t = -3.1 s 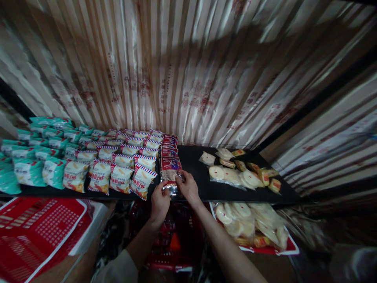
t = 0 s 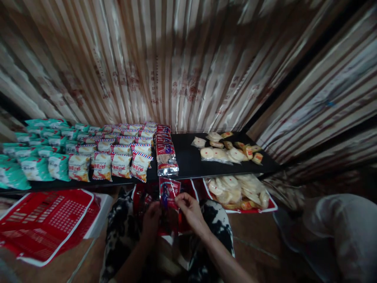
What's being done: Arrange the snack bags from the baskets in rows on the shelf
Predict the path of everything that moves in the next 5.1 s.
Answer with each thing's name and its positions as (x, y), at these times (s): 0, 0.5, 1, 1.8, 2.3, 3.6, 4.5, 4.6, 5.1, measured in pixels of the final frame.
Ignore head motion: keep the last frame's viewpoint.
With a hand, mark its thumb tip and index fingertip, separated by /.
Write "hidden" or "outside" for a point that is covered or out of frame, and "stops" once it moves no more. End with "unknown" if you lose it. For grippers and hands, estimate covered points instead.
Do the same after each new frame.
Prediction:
red and silver snack bag: (170, 203) (181, 211) (180, 188) (187, 155) (171, 138) (165, 136) (163, 133) stops
left hand: (163, 208)/(162, 204) (178, 218)/(178, 205) (181, 202)/(175, 186) (180, 162)/(179, 153) (170, 150)/(168, 142) (172, 152)/(168, 146) (181, 166)/(173, 154) stops
right hand: (174, 198)/(177, 203) (192, 197)/(191, 199) (189, 207)/(185, 188) (192, 156)/(191, 152) (176, 140)/(179, 135) (165, 140)/(170, 136) (159, 136)/(159, 131) (158, 136)/(158, 130) (156, 137)/(156, 132)

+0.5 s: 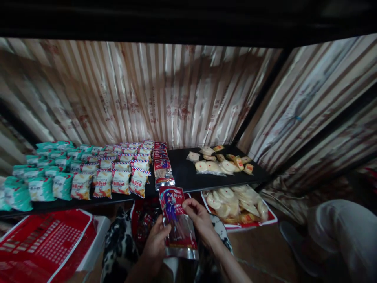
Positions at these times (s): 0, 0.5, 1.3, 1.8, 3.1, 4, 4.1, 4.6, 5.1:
red and silver snack bag: (177, 222) (176, 200) (181, 168) (167, 154) (161, 152) stops
left hand: (172, 225)/(174, 215) (175, 212)/(170, 197) (174, 175)/(173, 167) (166, 164)/(164, 157) (168, 167)/(164, 161) (176, 179)/(169, 168) stops
right hand: (184, 204)/(184, 208) (181, 213)/(179, 198) (184, 169)/(184, 165) (171, 155)/(174, 151) (162, 156)/(166, 152) (156, 153)/(156, 148) (155, 152)/(155, 147) stops

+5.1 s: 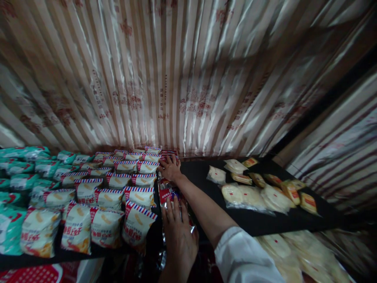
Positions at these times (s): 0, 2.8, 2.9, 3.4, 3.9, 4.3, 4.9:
red and silver snack bag: hidden (194, 272) outside outside outside (238, 254) (174, 167)
left hand: (196, 226)/(183, 202) (187, 279)/outside outside outside (199, 278)/(192, 266) (202, 259)/(200, 231) (186, 199)/(181, 183)
right hand: (159, 167)/(159, 161) (207, 282)/(193, 262) outside/(197, 266) outside outside (239, 245)/(231, 231) (180, 168)/(181, 161)

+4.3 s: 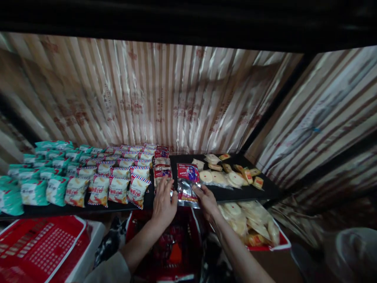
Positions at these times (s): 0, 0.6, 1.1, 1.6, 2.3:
red and silver snack bag: (188, 185) (165, 156) (162, 153) stops
left hand: (172, 191)/(174, 181) (171, 174)/(169, 165) (168, 169)/(165, 163) (168, 168)/(166, 162) (179, 188)/(184, 183)
right hand: (192, 186)/(192, 185) (169, 157)/(171, 153) (166, 154)/(167, 151) (164, 153)/(165, 151) (182, 161)/(181, 159)

